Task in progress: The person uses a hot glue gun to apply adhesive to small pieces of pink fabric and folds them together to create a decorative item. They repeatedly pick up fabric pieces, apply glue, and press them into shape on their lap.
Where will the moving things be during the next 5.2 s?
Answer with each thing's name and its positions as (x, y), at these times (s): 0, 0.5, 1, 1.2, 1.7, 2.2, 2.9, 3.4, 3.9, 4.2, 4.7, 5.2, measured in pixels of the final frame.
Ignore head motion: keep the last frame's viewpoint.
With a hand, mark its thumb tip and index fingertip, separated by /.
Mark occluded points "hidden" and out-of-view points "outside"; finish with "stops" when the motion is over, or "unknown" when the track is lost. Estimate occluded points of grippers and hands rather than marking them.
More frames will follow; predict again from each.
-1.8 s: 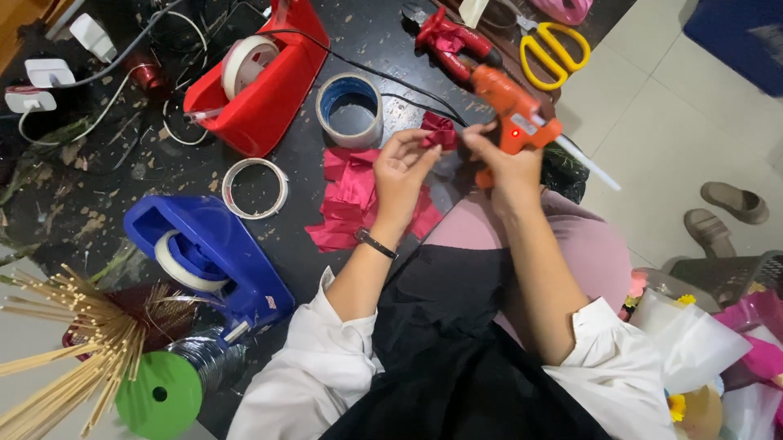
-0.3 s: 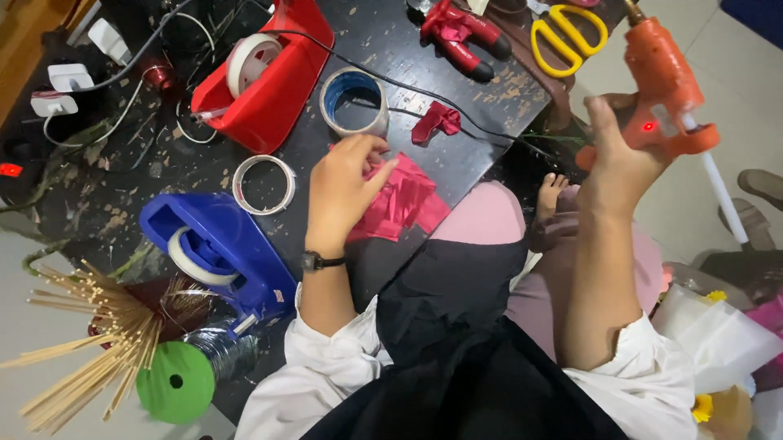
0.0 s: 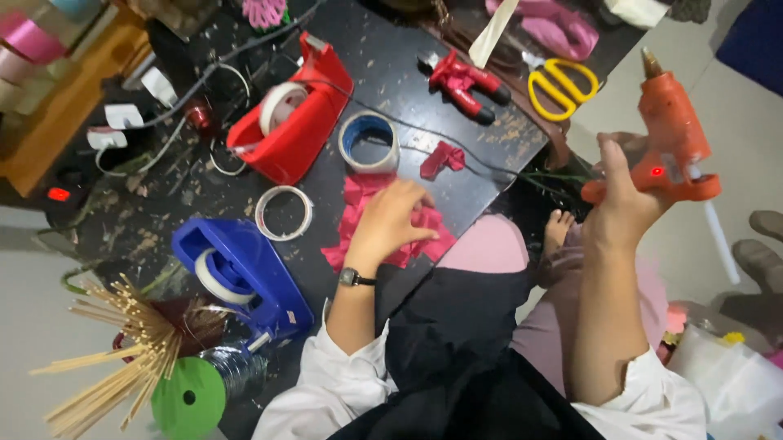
orange hot glue gun: (670, 137) (656, 149) (656, 147) (696, 144) (736, 184) (778, 169) (507, 157) (492, 152) (470, 173) stops
pink fabric piece: hidden hidden hidden hidden hidden hidden (435, 179) (443, 172) (397, 158) (403, 160) (405, 160) (396, 157)
left hand: (439, 240)/(427, 213) (423, 194)/(427, 175) (408, 176)/(407, 169) (398, 169)/(401, 164) (404, 185)/(415, 179) (409, 199)/(421, 195) (425, 174)/(403, 168) (434, 177)/(424, 163) (391, 163)/(384, 156) (399, 166)/(390, 154) (402, 168)/(388, 149) (392, 164)/(379, 148)
right hand: (606, 136)/(636, 126) (612, 153)/(646, 131) (613, 155)/(638, 140) (653, 150)/(687, 130) (762, 176)/(744, 145) (748, 170)/(738, 150) (471, 167)/(490, 174) (444, 171)/(468, 161) (457, 186)/(467, 189) (455, 184)/(469, 192) (459, 182)/(468, 187) (459, 182)/(474, 182)

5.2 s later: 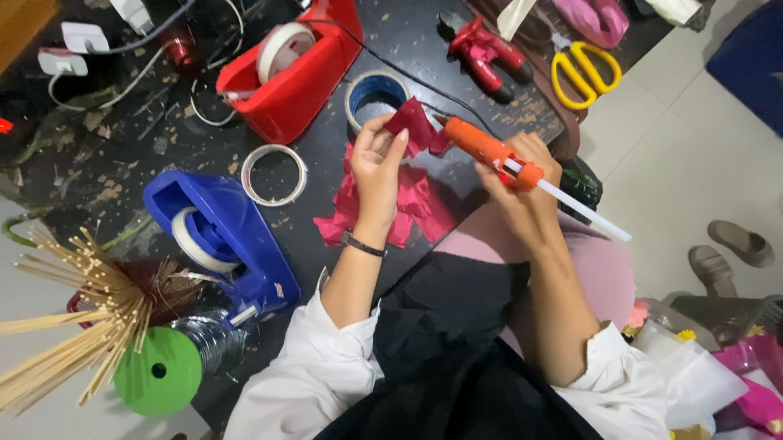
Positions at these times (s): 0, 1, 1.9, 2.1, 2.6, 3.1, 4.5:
orange hot glue gun: (491, 153) (498, 154) (507, 140) (508, 141) (519, 138) (518, 134) (520, 147)
pink fabric piece: (412, 126) (460, 164) (454, 166) (456, 167) (471, 167) (468, 166) (437, 134)
left hand: (408, 133)/(395, 113) (461, 160)/(456, 141) (464, 161)/(455, 134) (466, 161)/(457, 135) (464, 159)/(461, 149) (461, 160)/(456, 154) (420, 135)/(418, 129)
right hand: (479, 160)/(494, 162) (472, 160)/(486, 160) (462, 158)/(482, 150) (465, 158)/(480, 154) (478, 156)/(496, 155) (477, 158)/(496, 154) (497, 153)/(517, 143)

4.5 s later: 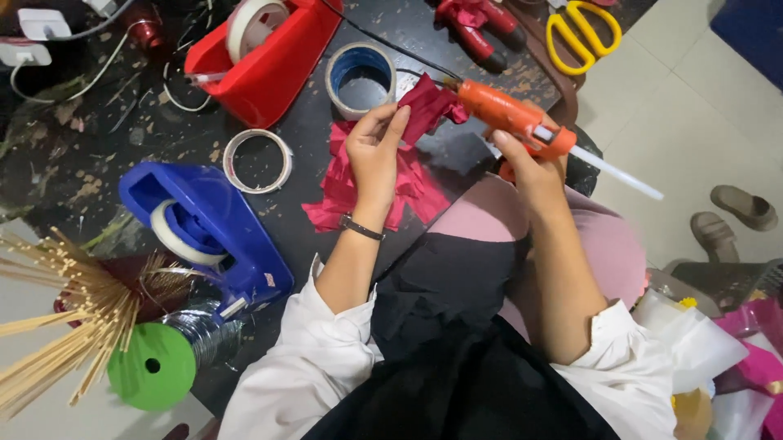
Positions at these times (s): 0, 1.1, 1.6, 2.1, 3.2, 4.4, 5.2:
orange hot glue gun: (513, 117) (492, 131) (530, 115) (503, 125) (493, 117) (496, 119) (522, 107)
pink fabric piece: (423, 108) (424, 110) (454, 133) (454, 143) (448, 143) (453, 157) (467, 151)
left hand: (405, 110)/(404, 103) (410, 111)/(408, 103) (447, 126)/(446, 115) (448, 128)/(446, 118) (456, 138)/(447, 124) (460, 142)/(458, 135) (460, 139)/(458, 135)
right hand: (489, 125)/(509, 114) (480, 144)/(492, 139) (468, 130)/(493, 124) (468, 136)/(479, 133) (452, 139)/(474, 130) (457, 141)/(475, 135) (473, 132)/(491, 131)

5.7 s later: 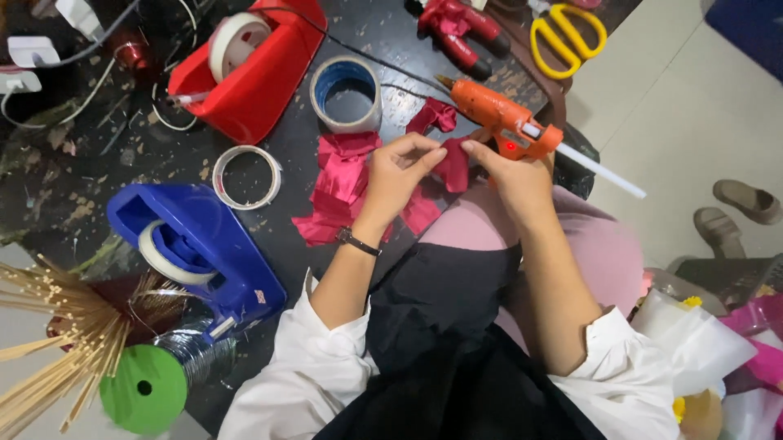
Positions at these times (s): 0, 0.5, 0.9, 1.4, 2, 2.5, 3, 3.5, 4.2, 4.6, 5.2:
orange hot glue gun: (504, 119) (519, 120) (517, 141) (489, 152) (492, 148) (540, 144) (541, 125) (520, 124) (515, 114) (481, 140) (469, 138)
pink fabric piece: (453, 164) (432, 137) (419, 131) (423, 135) (425, 128) (434, 137) (465, 183) (453, 172) (449, 162) (439, 164) (437, 161)
left hand: (447, 150)/(445, 143) (420, 137)/(417, 131) (402, 131)/(401, 119) (408, 130)/(405, 115) (407, 131)/(406, 113) (422, 139)/(425, 124) (459, 167)/(463, 153) (448, 153)/(453, 138) (438, 153)/(445, 142) (430, 149)/(435, 135) (449, 161)/(440, 135)
right hand: (457, 144)/(471, 142) (478, 129)/(491, 149) (493, 161)/(496, 148) (470, 170)/(478, 156) (472, 168)/(481, 154) (513, 156)/(535, 134) (499, 141)/(498, 107) (461, 155)/(477, 140) (471, 142)/(479, 131) (448, 160)/(459, 153) (453, 154)/(464, 153)

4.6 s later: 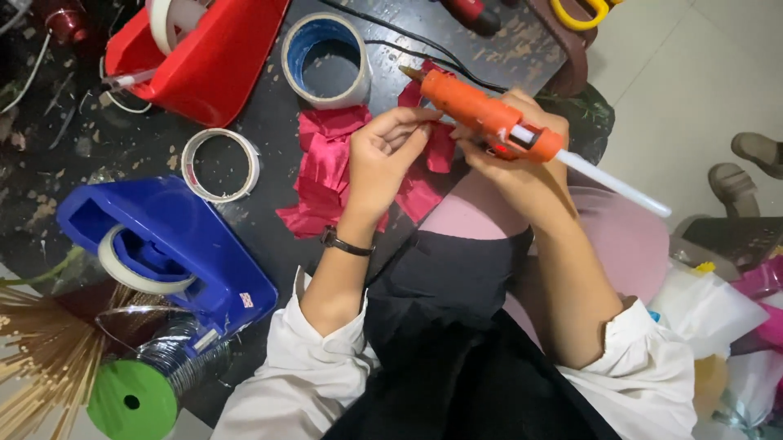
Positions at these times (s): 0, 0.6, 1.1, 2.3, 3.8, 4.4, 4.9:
orange hot glue gun: (489, 115) (476, 112) (497, 88) (500, 86) (499, 77) (510, 84) (482, 136)
pink fabric piece: (439, 144) (438, 140) (441, 146) (443, 127) (427, 123) (418, 106) (384, 88)
left hand: (428, 126)/(434, 108) (452, 140)/(440, 108) (444, 130)/(439, 110) (430, 122)/(423, 109) (416, 110)/(412, 113) (411, 112)/(403, 88) (373, 100)/(369, 100)
right hand: (450, 140)/(463, 132) (456, 131)/(469, 131) (444, 136)/(460, 119) (446, 117)/(462, 109) (433, 120)/(460, 114) (450, 89)/(459, 91) (460, 151)/(476, 154)

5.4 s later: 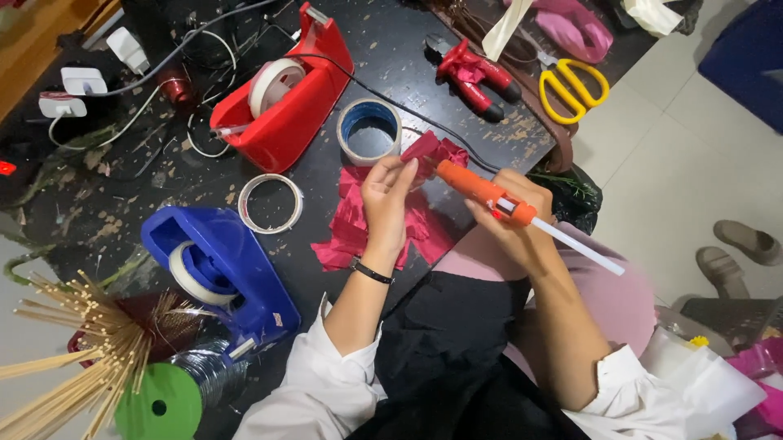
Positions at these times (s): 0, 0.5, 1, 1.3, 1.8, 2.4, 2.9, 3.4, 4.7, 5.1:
orange hot glue gun: (485, 192) (489, 190) (491, 188) (528, 165) (518, 153) (483, 172) (481, 167) (507, 157) stops
pink fabric piece: (422, 156) (431, 157) (433, 156) (446, 167) (461, 175) (447, 172) (449, 183) (451, 184) (459, 190) (460, 189)
left hand: (415, 161)/(409, 159) (420, 164)/(415, 157) (420, 164)/(413, 154) (439, 172)/(434, 166) (452, 181)/(450, 171) (441, 178)/(444, 171) (465, 198)/(452, 175) (456, 185)/(453, 176) (461, 184)/(461, 183) (461, 183)/(458, 182)
right hand: (467, 200)/(486, 208) (471, 196)/(488, 205) (476, 194)/(498, 196) (479, 179)/(490, 172) (463, 172)/(486, 172) (460, 181)/(476, 178) (470, 187)/(474, 177) (452, 182)/(469, 174) (466, 168)/(481, 172) (463, 176)/(483, 176)

